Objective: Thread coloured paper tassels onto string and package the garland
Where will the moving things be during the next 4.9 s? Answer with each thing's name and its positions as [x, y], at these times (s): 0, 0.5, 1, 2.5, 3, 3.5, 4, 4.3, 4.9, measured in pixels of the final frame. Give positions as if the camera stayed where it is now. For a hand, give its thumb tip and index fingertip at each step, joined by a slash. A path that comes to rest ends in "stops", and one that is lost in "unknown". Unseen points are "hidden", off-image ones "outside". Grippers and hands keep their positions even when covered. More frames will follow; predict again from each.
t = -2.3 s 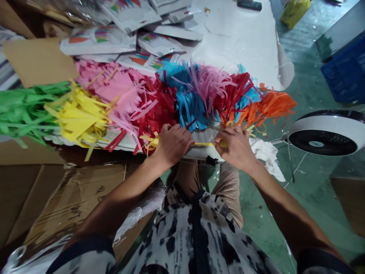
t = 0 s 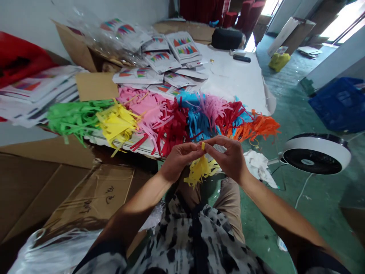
yellow paper tassel: [201, 166] [182, 143] [178, 130] [195, 159] [193, 161] [179, 163] [190, 90] [165, 99] [165, 99]
left hand: [206, 151]/[204, 153] [190, 136]/[186, 137] [188, 134]/[187, 139] [204, 145]/[199, 144] [208, 152]/[207, 154] [197, 153]/[196, 160] [122, 135]/[119, 129] [118, 133]/[122, 130] [94, 137]/[101, 138]
right hand: [205, 144]/[200, 145] [192, 119]/[189, 120] [216, 97]/[215, 97] [203, 146]/[200, 143] [204, 147]/[207, 152] [201, 139]/[196, 144] [200, 117]/[194, 109] [144, 126]/[143, 128] [124, 131]/[124, 132]

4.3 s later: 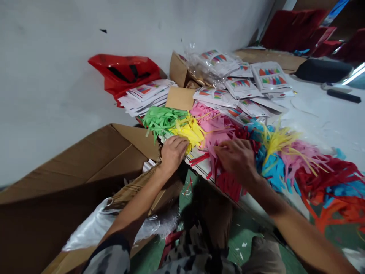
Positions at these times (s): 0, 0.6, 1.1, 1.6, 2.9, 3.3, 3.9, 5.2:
yellow paper tassel: hidden [183, 134] [185, 133] [184, 135] [214, 120] [310, 166] outside [284, 215]
left hand: [189, 145]/[192, 143] [173, 143]/[174, 143] [177, 140]/[176, 142] [179, 140]/[182, 137] [186, 138]/[190, 137] [186, 149]/[196, 141] outside [260, 217]/[277, 221]
right hand: [218, 150]/[213, 150] [192, 143]/[192, 144] [192, 138]/[192, 139] [192, 135]/[191, 137] [250, 99]/[248, 101] outside outside [291, 236]/[285, 231]

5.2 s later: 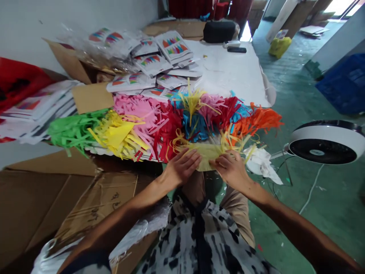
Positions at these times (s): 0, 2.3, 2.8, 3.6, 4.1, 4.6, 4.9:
yellow paper tassel: [206, 155] [196, 148] [201, 147] [205, 148] [206, 146] [209, 150] [212, 149]
left hand: [193, 165]/[202, 161] [186, 158]/[199, 145] [205, 160]/[209, 152] [201, 158]/[207, 150] [201, 157]/[207, 151] [207, 159]/[210, 151] [208, 161]/[212, 150]
right hand: [213, 164]/[211, 164] [215, 147]/[218, 149] [214, 147]/[217, 148] [217, 150]/[215, 150] unknown

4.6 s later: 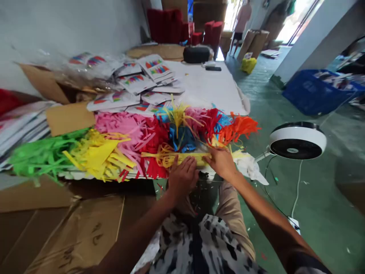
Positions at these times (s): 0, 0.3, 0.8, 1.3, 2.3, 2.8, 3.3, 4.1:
yellow paper tassel: [197, 159] [200, 158] [198, 157] [193, 158] [196, 165] stops
left hand: [197, 169]/[199, 160] [197, 171]/[200, 159] [197, 174]/[201, 162] [181, 164]/[182, 161] [188, 172]/[191, 171] [182, 167]/[179, 168] [181, 166]/[180, 166] [179, 175]/[190, 172]
right hand: [205, 155]/[209, 155] [213, 155]/[215, 155] [206, 169]/[200, 165] [206, 166]/[203, 165] [205, 167]/[203, 166] [203, 161]/[207, 165] [203, 161]/[207, 162] [206, 171]/[200, 168]

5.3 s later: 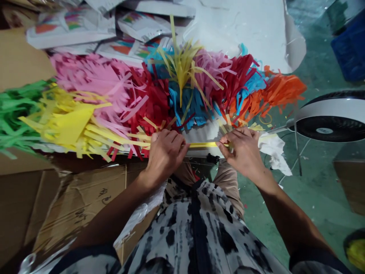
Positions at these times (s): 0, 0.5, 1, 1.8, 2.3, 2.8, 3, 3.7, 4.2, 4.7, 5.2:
yellow paper tassel: [202, 145] [203, 145] [210, 145] [205, 144] [203, 144] [199, 143] [200, 144] [198, 180] [208, 188] [189, 168] [182, 150]
left hand: [188, 143]/[183, 146] [186, 151]/[196, 149] [203, 149]/[201, 148] [195, 141]/[190, 143] [187, 148]/[197, 146] [191, 143]/[187, 147] [196, 147]/[192, 147] [218, 181]/[213, 172] [222, 169]/[213, 166] [202, 150]/[194, 145] [192, 130]/[191, 135]
right hand: [219, 141]/[222, 145] [222, 150]/[213, 148] [224, 151]/[218, 147] [214, 141]/[220, 143] [225, 148]/[214, 145] [210, 141]/[210, 144] [210, 143]/[206, 146] [225, 160]/[218, 158] [219, 157]/[214, 157] [229, 62]/[221, 69] [216, 55]/[215, 56]

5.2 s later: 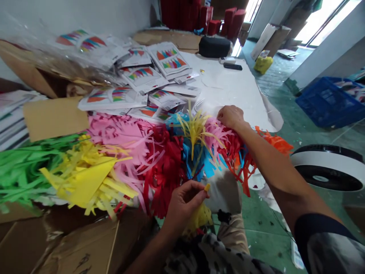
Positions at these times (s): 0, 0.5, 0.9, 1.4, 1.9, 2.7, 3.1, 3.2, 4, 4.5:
yellow paper tassel: [201, 213] [198, 224] [206, 241] [221, 268] outside [220, 258] [219, 253] [218, 254] [194, 197] [197, 136]
left hand: [210, 192]/[207, 194] [207, 197]/[203, 195] [224, 230]/[223, 229] [243, 260]/[244, 262] [251, 273]/outside [247, 258]/[241, 253] [242, 251]/[235, 247] [244, 254]/[237, 242] [171, 233]/[177, 222] outside
right hand: [220, 119]/[218, 118] [223, 138]/[222, 136] [231, 231]/[233, 226] [252, 266]/[251, 258] outside/[250, 265] [252, 251]/[247, 246] [248, 254]/[242, 241] [250, 248]/[248, 248] [236, 175]/[227, 164] [198, 164]/[193, 158]

